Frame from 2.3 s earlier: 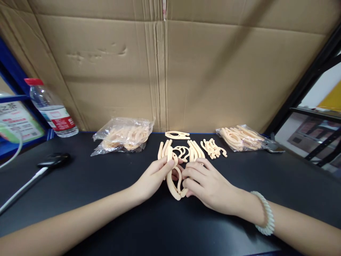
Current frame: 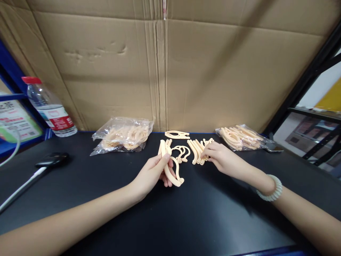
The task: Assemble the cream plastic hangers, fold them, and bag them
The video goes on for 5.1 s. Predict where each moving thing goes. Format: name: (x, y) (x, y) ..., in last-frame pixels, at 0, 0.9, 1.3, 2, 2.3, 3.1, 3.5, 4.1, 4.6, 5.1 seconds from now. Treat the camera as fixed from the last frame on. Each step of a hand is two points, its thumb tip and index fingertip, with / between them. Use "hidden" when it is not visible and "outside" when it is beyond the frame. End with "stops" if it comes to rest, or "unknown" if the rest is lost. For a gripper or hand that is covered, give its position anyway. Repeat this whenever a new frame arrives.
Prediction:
cream folding plastic hanger: (169, 169) (174, 174) (171, 176) (170, 168) (170, 170) (168, 190) (157, 192) (169, 174) (182, 168) (170, 177)
small cream hanger end piece: hidden hidden hidden (200, 165) (202, 168) (209, 196) (222, 136) hidden hidden hidden
left hand: (174, 152)/(173, 167) (182, 163)/(177, 171) (180, 162)/(180, 170) (175, 162)/(178, 155) (174, 165)/(178, 156) (175, 175)/(176, 182) (176, 165)/(170, 176) (166, 149)/(164, 159) (170, 158)/(165, 142) (188, 188)/(181, 189)
right hand: (209, 156)/(202, 161) (195, 188)/(182, 192) (194, 177)/(183, 176) (197, 158)/(190, 151) (194, 157)/(197, 159) (187, 178)/(193, 193) (217, 138)/(211, 139) (202, 166)/(191, 155) (191, 186)/(193, 184) (189, 191)/(195, 192)

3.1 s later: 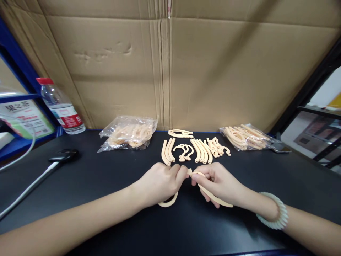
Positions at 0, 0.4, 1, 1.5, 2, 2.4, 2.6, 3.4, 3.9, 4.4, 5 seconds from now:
cream folding plastic hanger: (172, 186) (161, 188) (173, 172) (186, 165) (173, 174) (170, 172) (168, 170) (163, 154) (164, 150) (161, 147) (161, 147)
small cream hanger end piece: (212, 194) (227, 134) hidden hidden hidden hidden hidden hidden hidden hidden hidden
cream hanger hook: hidden hidden hidden hidden hidden (202, 179) (203, 170) (195, 155) (190, 154) (183, 150) (182, 146)
left hand: (178, 173)/(179, 179) (179, 162)/(174, 174) (170, 147)/(167, 156) (174, 155)/(169, 140) (191, 185)/(184, 186) (189, 186)/(183, 192) (187, 181)/(182, 186) (166, 164)/(165, 164) (169, 164)/(173, 158) (172, 161)/(177, 158) (179, 175)/(185, 173)
right hand: (190, 176)/(196, 190) (221, 137)/(215, 137) (205, 164)/(194, 153) (194, 183)/(196, 182) (192, 188)/(198, 190) (192, 190)/(195, 191) (195, 177)/(194, 176) (193, 160)/(187, 157) (190, 161)/(187, 157) (180, 157)/(179, 158) (185, 134)/(185, 131)

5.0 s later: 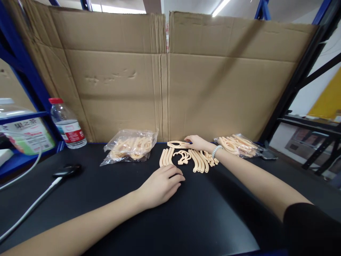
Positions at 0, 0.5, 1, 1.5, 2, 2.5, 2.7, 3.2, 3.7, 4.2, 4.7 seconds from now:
cream folding plastic hanger: (178, 144) (180, 140) (189, 151) (190, 176) (181, 167) (188, 174) (187, 174) (178, 194) (176, 198) (178, 203) (173, 182)
small cream hanger end piece: hidden hidden hidden hidden hidden (212, 160) (213, 172) (212, 180) (214, 216) (219, 222) (218, 137)
left hand: (180, 184)/(186, 182) (179, 181)/(184, 182) (175, 170)/(176, 161) (182, 176)/(184, 174) (167, 161)/(168, 163) (185, 181)/(183, 180) (187, 180)/(185, 178) (188, 182)/(188, 190) (188, 187)/(183, 197) (189, 188)/(182, 199) (184, 169)/(185, 173)
right hand: (184, 145)/(184, 142) (184, 141)/(182, 137) (199, 145)/(196, 142) (198, 170)/(193, 162) (201, 162)/(200, 166) (198, 166)/(202, 165) (197, 171)/(198, 170) (197, 179)/(190, 182) (200, 197)/(192, 201) (202, 201)/(197, 202) (215, 146)/(212, 148)

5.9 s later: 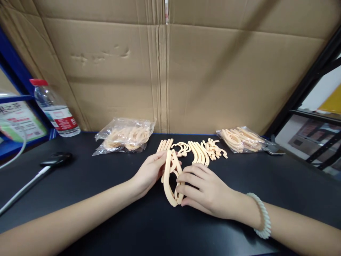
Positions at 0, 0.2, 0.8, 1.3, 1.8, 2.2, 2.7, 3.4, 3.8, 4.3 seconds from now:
cream folding plastic hanger: (173, 178) (174, 176) (174, 174) (170, 171) (172, 172) (172, 173) (175, 175) (175, 180) (172, 174) (169, 181)
curved cream hanger arm: hidden hidden (199, 171) (207, 153) (200, 150) (198, 151) (200, 151) stops
small cream hanger end piece: hidden hidden hidden hidden hidden hidden hidden hidden (194, 175) (203, 185)
left hand: (173, 153)/(178, 156) (177, 156)/(180, 165) (180, 163)/(181, 173) (176, 156)/(175, 168) (178, 159)/(178, 171) (178, 160)/(178, 172) (180, 162)/(179, 172) (181, 167)/(181, 173) (176, 166)/(177, 159) (175, 171)/(181, 167)
right hand: (181, 202)/(178, 193) (181, 196)/(182, 192) (190, 180)/(190, 186) (203, 159)/(194, 163) (199, 160)/(189, 164) (194, 165)/(185, 163) (194, 170)/(183, 165) (190, 176)/(181, 163) (194, 161)/(189, 155) (189, 170)/(183, 178)

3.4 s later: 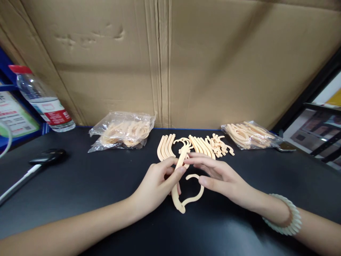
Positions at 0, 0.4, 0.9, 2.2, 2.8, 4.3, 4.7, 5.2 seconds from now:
cream folding plastic hanger: (180, 181) (175, 174) (172, 185) (167, 192) (177, 174) (189, 173) (177, 178) (177, 178)
small cream hanger end piece: hidden (201, 176) (212, 188) (232, 132) (219, 141) hidden hidden hidden
left hand: (186, 167)/(185, 173) (180, 166)/(181, 157) (179, 171)/(185, 166) (179, 156)/(177, 164) (170, 146)/(164, 153) (183, 176)/(194, 157) (190, 185)/(186, 190) (187, 186)/(183, 192)
right hand: (198, 178)/(186, 163) (201, 161)/(194, 153) (195, 170)/(188, 179) (232, 133)/(223, 133) (225, 143)/(212, 141) (196, 186)/(201, 184) (195, 193)/(201, 189) (194, 197)/(200, 192)

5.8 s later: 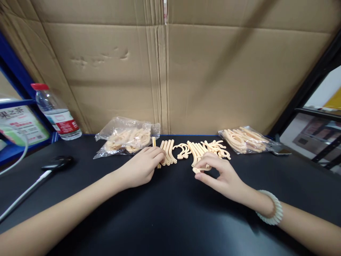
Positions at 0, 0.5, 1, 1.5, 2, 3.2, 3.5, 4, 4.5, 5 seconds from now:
cream folding plastic hanger: (156, 153) (156, 153) (153, 150) (159, 141) stops
cream hanger hook: (203, 168) (197, 159) (184, 152) (180, 152) (180, 152) (180, 150) (181, 141) stops
left hand: (152, 164)/(163, 166) (157, 166)/(165, 160) (167, 170)/(172, 159) (173, 179)/(175, 160) (173, 179)/(175, 160) (169, 158)/(174, 153) (170, 153)/(175, 149) (161, 158)/(164, 146) (159, 159)/(165, 147) (160, 157)/(164, 157)
right hand: (195, 174)/(197, 174) (193, 161)/(189, 159) (186, 155)/(180, 152) (215, 155)/(206, 146) (198, 158)/(190, 147) (177, 159)/(176, 157) (179, 148)/(179, 145) (187, 176)/(180, 176) (188, 174)/(180, 175) (189, 165)/(182, 164)

